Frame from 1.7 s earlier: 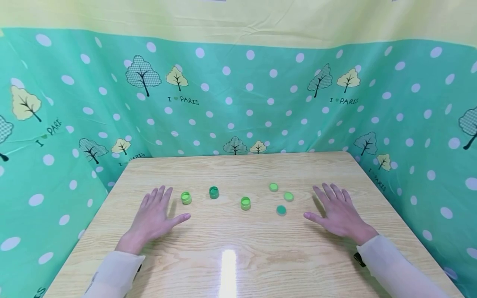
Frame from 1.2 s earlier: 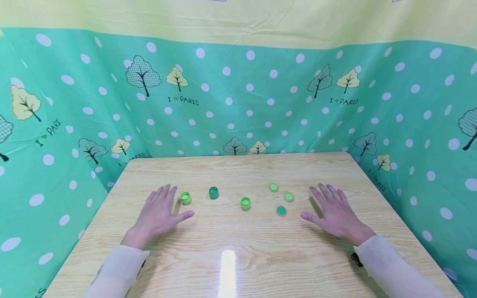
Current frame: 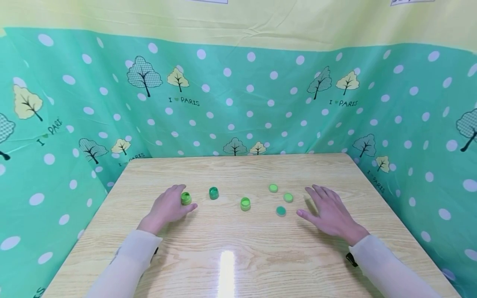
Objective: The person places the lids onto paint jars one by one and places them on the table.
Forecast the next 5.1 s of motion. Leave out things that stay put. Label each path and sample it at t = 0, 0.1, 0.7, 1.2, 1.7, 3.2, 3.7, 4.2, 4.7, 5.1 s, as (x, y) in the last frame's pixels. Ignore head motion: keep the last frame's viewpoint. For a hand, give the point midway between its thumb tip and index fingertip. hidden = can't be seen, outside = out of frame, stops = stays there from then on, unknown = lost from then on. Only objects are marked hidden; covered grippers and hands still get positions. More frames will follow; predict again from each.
light green paint jar: (186, 199) (186, 199) (186, 197) (185, 197) (188, 199) (202, 208) (205, 210) (210, 212) (213, 214) (215, 216)
left hand: (186, 197) (186, 197) (184, 199) (184, 200) (187, 202) (200, 214) (204, 215) (208, 218) (211, 219) (213, 222)

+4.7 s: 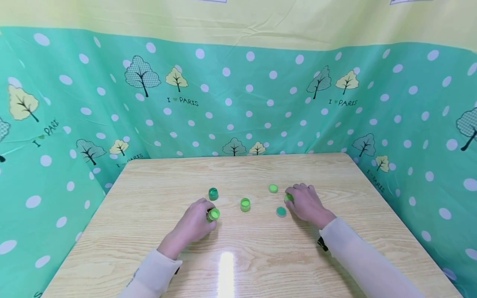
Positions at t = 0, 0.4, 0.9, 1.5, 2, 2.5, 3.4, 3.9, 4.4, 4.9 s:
light green paint jar: (213, 215) (215, 217) (217, 218) (221, 221) (224, 221) (227, 221) (232, 221) (235, 221) stops
light green jar lid: (288, 197) (288, 198) (285, 201) (279, 206) (273, 209) (269, 210) (262, 214) (260, 215) (255, 215) (250, 215)
left hand: (211, 220) (213, 223) (215, 224) (219, 226) (222, 226) (225, 226) (231, 225) (234, 225) stops
right hand: (285, 198) (283, 200) (279, 204) (273, 208) (268, 211) (263, 214) (255, 217) (253, 218) (249, 217) (245, 217)

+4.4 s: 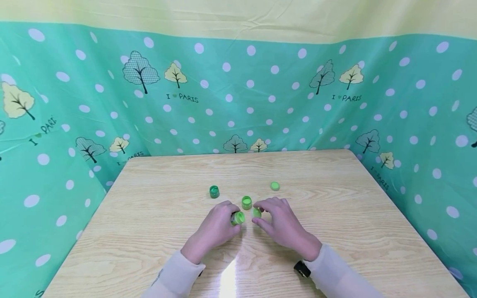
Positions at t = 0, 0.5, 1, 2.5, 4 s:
light green jar lid: (256, 214) (251, 214) (248, 215) stops
right hand: (250, 215) (246, 216) (244, 216) stops

